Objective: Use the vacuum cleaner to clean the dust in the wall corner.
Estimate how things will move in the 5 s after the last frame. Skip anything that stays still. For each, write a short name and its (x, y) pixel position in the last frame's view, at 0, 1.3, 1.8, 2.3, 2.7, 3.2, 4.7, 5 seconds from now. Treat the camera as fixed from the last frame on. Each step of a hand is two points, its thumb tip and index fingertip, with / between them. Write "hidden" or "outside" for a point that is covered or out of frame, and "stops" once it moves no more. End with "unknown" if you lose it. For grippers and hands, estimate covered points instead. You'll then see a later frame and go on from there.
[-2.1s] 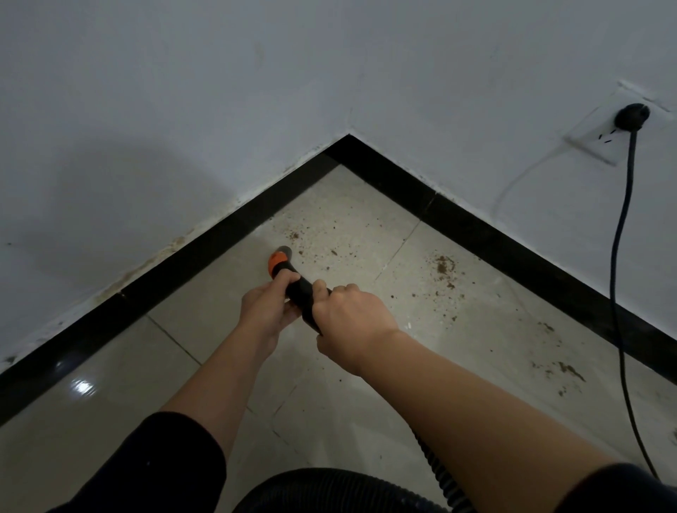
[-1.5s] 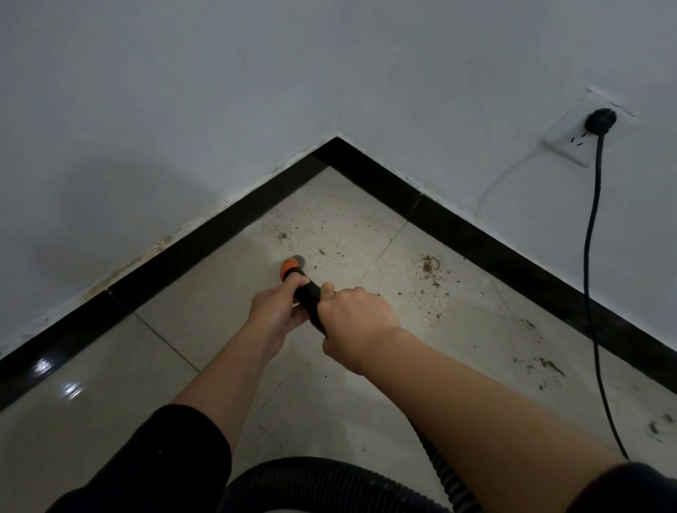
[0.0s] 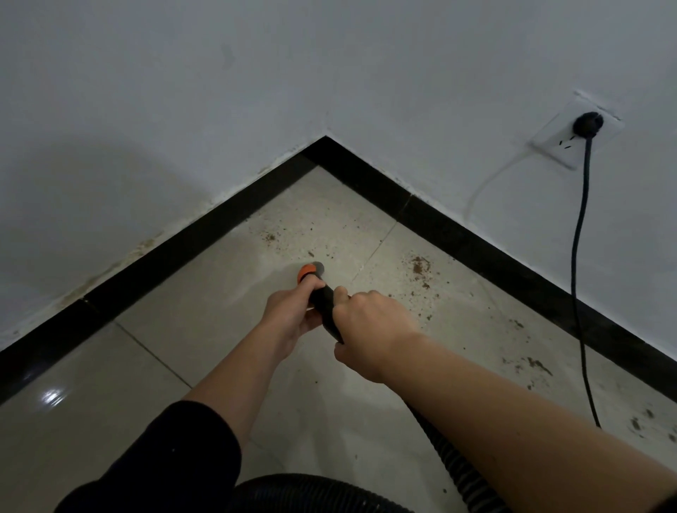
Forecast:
black vacuum hose wand with orange collar: (323, 299) (254, 284) (253, 274) (251, 270) (250, 265) (266, 270) (346, 290) (353, 293)
left hand: (323, 283)/(325, 292) (253, 269)/(254, 273) (248, 259)/(250, 261) (248, 259)/(251, 261) (246, 250)/(248, 256) (263, 257)/(265, 260) (346, 278)/(348, 282) (354, 280)/(354, 285)
right hand: (340, 324)/(337, 301) (272, 308)/(270, 273) (269, 296)/(267, 262) (268, 294)/(263, 258) (265, 288)/(263, 255) (282, 293)/(282, 264) (360, 317)/(361, 300) (368, 321)/(369, 303)

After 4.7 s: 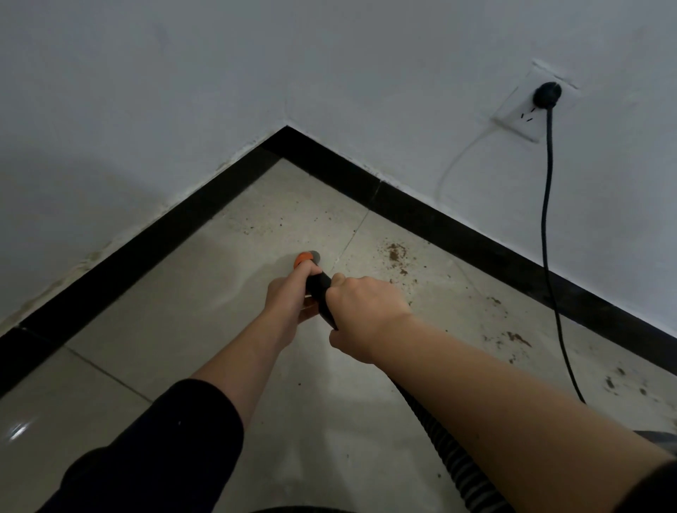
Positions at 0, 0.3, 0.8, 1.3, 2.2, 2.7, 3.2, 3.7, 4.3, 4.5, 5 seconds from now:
black vacuum hose wand with orange collar: (319, 286) (327, 287) (305, 281) (277, 273) (227, 267) (225, 259) (223, 257) (255, 257) (291, 262) (303, 268) (330, 282)
left hand: (318, 272)/(321, 277) (327, 274)/(328, 279) (304, 268)/(305, 273) (280, 261)/(281, 264) (230, 254)/(230, 259) (226, 247)/(223, 252) (221, 244)/(216, 246) (253, 245)/(251, 249) (289, 248)/(288, 256) (302, 254)/(301, 261) (331, 267)/(330, 274)
right hand: (335, 313)/(335, 294) (344, 315)/(343, 297) (316, 308)/(317, 277) (300, 297)/(287, 271) (250, 300)/(232, 256) (246, 287)/(230, 245) (245, 281)/(226, 241) (273, 280)/(259, 244) (307, 289)/(298, 251) (320, 295)/(312, 257) (351, 312)/(343, 278)

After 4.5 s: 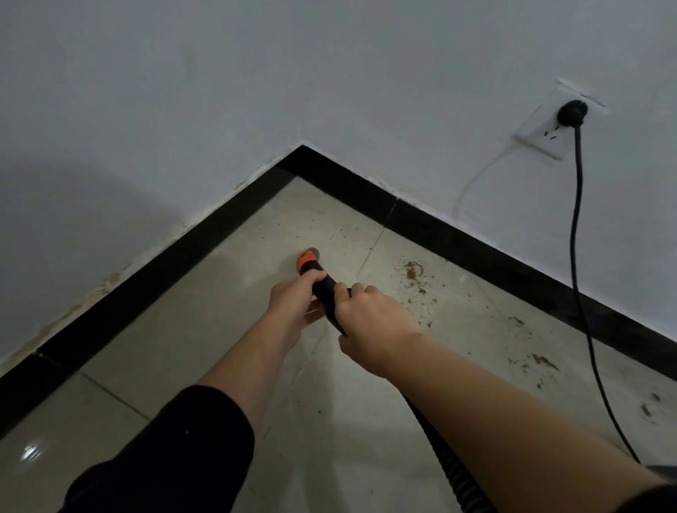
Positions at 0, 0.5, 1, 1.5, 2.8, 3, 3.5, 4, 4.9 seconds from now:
black vacuum hose wand with orange collar: (325, 290) (354, 305) (353, 333) (339, 363) (258, 267) (269, 263) (276, 269) (288, 260) (306, 252)
left hand: (323, 275)/(322, 282) (353, 289)/(351, 296) (353, 316)/(350, 320) (339, 347)/(343, 350) (257, 262)/(257, 265) (267, 256)/(267, 260) (274, 260)/(272, 263) (287, 249)/(284, 257) (304, 241)/(302, 248)
right hand: (344, 319)/(336, 279) (379, 338)/(369, 301) (393, 369)/(372, 332) (386, 398)/(358, 371) (286, 292)/(269, 249) (297, 284)/(281, 246) (303, 297)/(290, 257) (311, 281)/(298, 246) (327, 274)/(316, 241)

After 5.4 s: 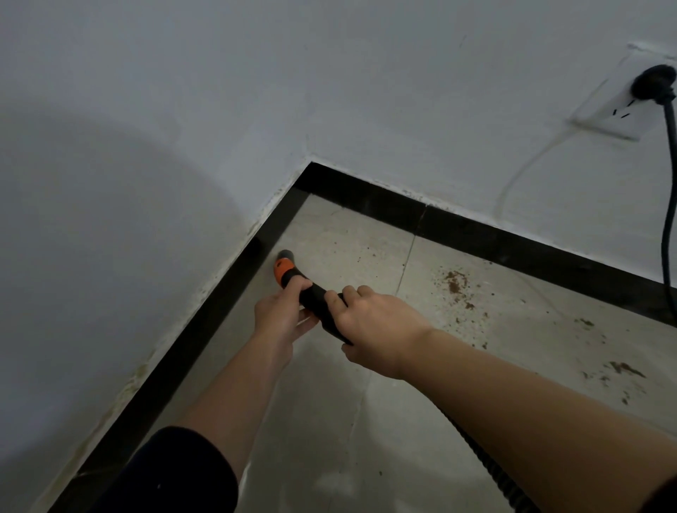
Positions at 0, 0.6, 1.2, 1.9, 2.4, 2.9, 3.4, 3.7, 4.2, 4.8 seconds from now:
black vacuum hose wand with orange collar: (313, 298) (355, 297) (364, 309) (389, 327) (424, 333) (439, 349) (422, 321) (407, 305) (389, 291) (422, 295)
left hand: (308, 283)/(308, 288) (349, 280)/(349, 287) (358, 293)/(359, 299) (382, 309)/(381, 316) (416, 315)/(414, 322) (431, 330)/(431, 338) (416, 302)/(416, 311) (403, 289)/(402, 297) (384, 273)/(385, 280) (417, 277)/(415, 286)
right hand: (341, 323)/(323, 283) (381, 323)/(366, 285) (394, 340)/(379, 300) (423, 361)/(406, 320) (457, 370)/(440, 331) (477, 388)/(457, 346) (450, 357)/(436, 314) (434, 337)/(420, 296) (415, 319)/(401, 281) (445, 325)/(432, 288)

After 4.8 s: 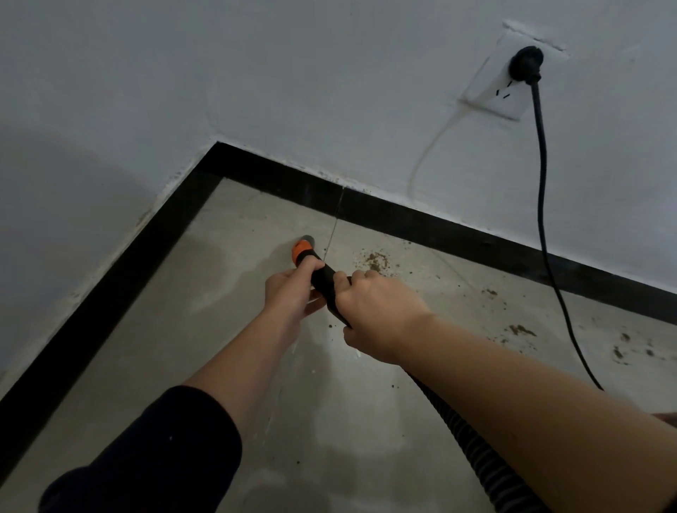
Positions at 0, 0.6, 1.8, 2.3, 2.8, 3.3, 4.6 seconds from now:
black vacuum hose wand with orange collar: (325, 280) (335, 280) (317, 268) (305, 279) (274, 277) (240, 272) (262, 256)
left hand: (322, 262)/(321, 271) (332, 264)/(330, 272) (316, 254)/(312, 259) (304, 269)/(306, 273) (272, 264)/(272, 267) (238, 257)/(237, 261) (264, 242)/(264, 248)
right hand: (344, 309)/(333, 272) (353, 313)/(345, 275) (340, 304)/(328, 249) (328, 316)/(311, 262) (298, 312)/(277, 259) (265, 304)/(242, 252) (276, 287)/(266, 237)

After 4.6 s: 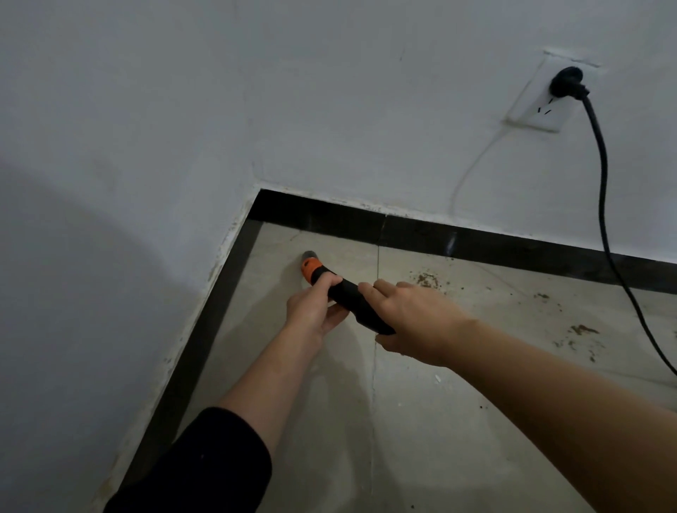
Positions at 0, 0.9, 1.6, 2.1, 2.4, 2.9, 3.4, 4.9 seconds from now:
black vacuum hose wand with orange collar: (344, 293) (319, 294) (296, 272) (304, 262) (313, 264) (335, 266) (367, 276) (417, 321)
left hand: (341, 279)/(336, 285) (313, 279)/(308, 285) (292, 262)/(286, 266) (299, 250)/(298, 255) (310, 252)/(306, 257) (331, 253)/(330, 255) (364, 262)/(363, 266) (410, 306)/(409, 312)
right hand: (371, 322)/(351, 274) (344, 322)/(321, 273) (318, 296)/(301, 253) (324, 281)/(310, 240) (334, 282)/(321, 243) (356, 284)/(345, 245) (390, 296)/(379, 256) (446, 351)/(428, 301)

